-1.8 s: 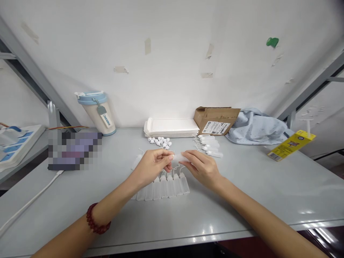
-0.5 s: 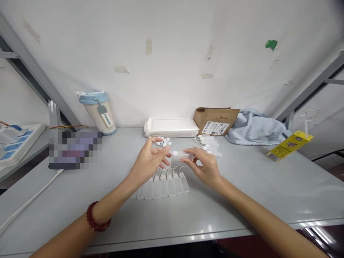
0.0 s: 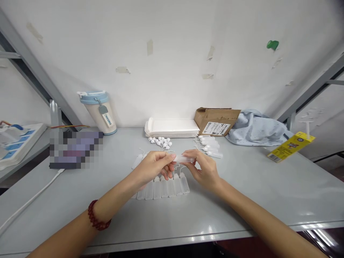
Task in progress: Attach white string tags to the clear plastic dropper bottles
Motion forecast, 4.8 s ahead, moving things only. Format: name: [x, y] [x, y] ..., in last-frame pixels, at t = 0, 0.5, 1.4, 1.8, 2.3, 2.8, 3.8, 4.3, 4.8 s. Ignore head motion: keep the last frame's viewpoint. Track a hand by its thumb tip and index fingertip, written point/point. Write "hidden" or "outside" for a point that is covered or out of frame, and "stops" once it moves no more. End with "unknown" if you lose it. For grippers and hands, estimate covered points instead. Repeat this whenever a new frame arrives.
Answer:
clear plastic dropper bottle: [183, 159] [184, 159] [184, 161] [185, 158] [185, 162] [185, 161] [212, 136] [213, 138] [212, 141]
left hand: [176, 154]/[175, 168] [179, 160]/[178, 159] [179, 159]/[178, 171] [179, 159]/[181, 163] [179, 155]/[175, 173] [181, 161]/[177, 176] [150, 143]/[157, 141] [152, 143]/[159, 144] [153, 145]/[157, 146]
right hand: [185, 161]/[183, 157] [183, 162]/[185, 158] [185, 163]/[185, 159] [185, 161]/[185, 158] [183, 165]/[184, 162] [185, 160]/[187, 162] [209, 136]/[211, 135] [212, 139]/[213, 136] [212, 144]/[213, 141]

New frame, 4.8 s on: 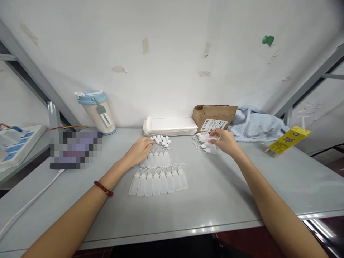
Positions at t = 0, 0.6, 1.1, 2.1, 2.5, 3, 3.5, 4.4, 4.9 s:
clear plastic dropper bottle: [183, 180] [183, 180] [183, 180] [184, 165] [183, 163] [181, 162] [180, 161] stops
small white cap: hidden hidden [149, 143] [165, 151] [173, 154] [173, 158] [172, 155] stops
left hand: [152, 143]/[156, 145] [153, 142]/[150, 152] [148, 145]/[152, 145] [167, 150]/[168, 144] [174, 153]/[176, 145] [175, 153]/[174, 149] [177, 159]/[176, 153] [176, 153]/[176, 154] [176, 152]/[174, 156]
right hand: [210, 141]/[211, 138] [208, 144]/[209, 141] [188, 163]/[198, 169] [184, 166]/[192, 169] [179, 164]/[184, 162] [177, 164]/[183, 164] [178, 163]/[183, 164] [178, 163]/[182, 162] [179, 161]/[182, 160]

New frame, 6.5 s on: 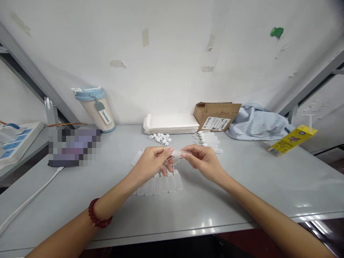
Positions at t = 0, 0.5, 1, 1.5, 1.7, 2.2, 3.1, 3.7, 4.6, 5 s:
clear plastic dropper bottle: [180, 154] [180, 154] [181, 155] [181, 154] [182, 154] [183, 156] [183, 159] [209, 130] [212, 132] [209, 134]
small white cap: [173, 153] [173, 154] [175, 155] [176, 153] [175, 153] [175, 155] [178, 160] [204, 129] hidden hidden
left hand: [176, 148]/[174, 161] [178, 154]/[178, 155] [178, 156]/[179, 163] [178, 151]/[179, 164] [176, 148]/[176, 164] [177, 150]/[178, 166] [178, 161]/[181, 161] [146, 140]/[152, 136] [153, 143]/[156, 140] [153, 144]/[158, 140]
right hand: [182, 154]/[180, 155] [183, 153]/[180, 156] [184, 151]/[182, 156] [185, 150]/[181, 154] [182, 156]/[179, 153] [182, 155]/[179, 156] [182, 150]/[195, 160] [206, 128]/[205, 129] [210, 131]/[207, 128] [210, 131]/[209, 124]

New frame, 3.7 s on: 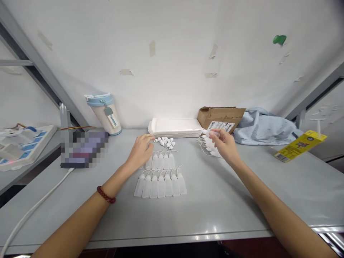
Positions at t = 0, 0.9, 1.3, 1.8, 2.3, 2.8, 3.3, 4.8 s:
clear plastic dropper bottle: [182, 185] [182, 185] [182, 185] [182, 185] [183, 185] [184, 183] [185, 184] [179, 163]
left hand: [151, 143]/[157, 140] [157, 147]/[160, 144] [158, 148]/[162, 144] [156, 144]/[160, 148] [156, 148]/[161, 148] [155, 149]/[161, 148] [156, 150]/[164, 150] [178, 150]/[180, 152]
right hand: [210, 133]/[209, 133] [214, 136]/[211, 132] [214, 136]/[212, 129] [192, 162]/[191, 166] [186, 188]/[181, 191] [185, 188]/[180, 189] [185, 184]/[181, 189] [181, 172]/[180, 176]

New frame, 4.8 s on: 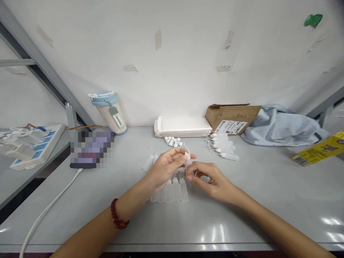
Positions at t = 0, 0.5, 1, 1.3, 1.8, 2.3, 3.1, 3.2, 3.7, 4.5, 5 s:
clear plastic dropper bottle: [189, 167] [192, 165] [195, 166] [195, 168] [195, 166] [196, 167] [196, 165] [197, 165] [200, 165] [196, 163] [193, 162]
small white cap: [187, 155] [186, 157] [188, 160] [189, 163] [188, 163] [190, 165] [191, 165] [193, 166] [194, 166] [191, 163] [186, 161]
left hand: [188, 154]/[190, 155] [187, 156]/[186, 156] [189, 160]/[189, 157] [191, 162]/[190, 167] [189, 159]/[189, 168] [191, 164]/[194, 166] [194, 167]/[192, 175] [195, 170]/[192, 177] [196, 164]/[197, 179] [194, 163]/[194, 168] [188, 155]/[187, 172]
right hand: [191, 177]/[190, 181] [197, 165]/[200, 172] [199, 163]/[202, 168] [200, 166]/[202, 170] [200, 164]/[203, 169] [201, 165]/[202, 168] [200, 159]/[203, 167] [200, 158]/[205, 167] [201, 159]/[199, 164] [197, 157]/[200, 163] [193, 162]/[190, 159]

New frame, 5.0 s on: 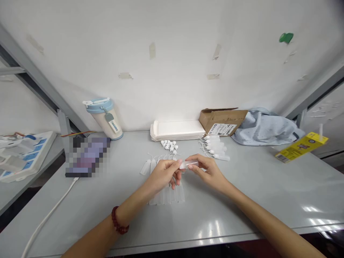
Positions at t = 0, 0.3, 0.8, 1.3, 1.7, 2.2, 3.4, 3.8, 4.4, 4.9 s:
clear plastic dropper bottle: [188, 165] [188, 165] [189, 166] [187, 165] [210, 146] [214, 141] [216, 142] hidden hidden hidden
clear plastic dropper bottle: [180, 193] [180, 193] [180, 193] [180, 193] [180, 193] [180, 193] [180, 193] [180, 193] [184, 190] [188, 167]
small white cap: [182, 165] [183, 165] [184, 167] [182, 165] [205, 146] [208, 139] hidden hidden hidden hidden
small white cap: hidden hidden hidden hidden hidden [168, 143] [156, 147] [154, 146] [161, 150] [173, 158]
left hand: [183, 159]/[183, 175] [184, 161]/[183, 175] [186, 167]/[186, 173] [183, 167]/[184, 168] [166, 154]/[170, 155] [163, 148]/[168, 145] [158, 149]/[156, 148] [159, 147]/[155, 147] [163, 151]/[161, 150] [175, 161]/[174, 159]
right hand: [188, 165]/[186, 163] [189, 165]/[184, 163] [190, 164]/[186, 168] [189, 164]/[184, 167] [203, 147]/[202, 145] [211, 141]/[211, 139] [218, 142]/[214, 141] [203, 151]/[199, 149] [186, 193]/[180, 193] [188, 168]/[185, 171]

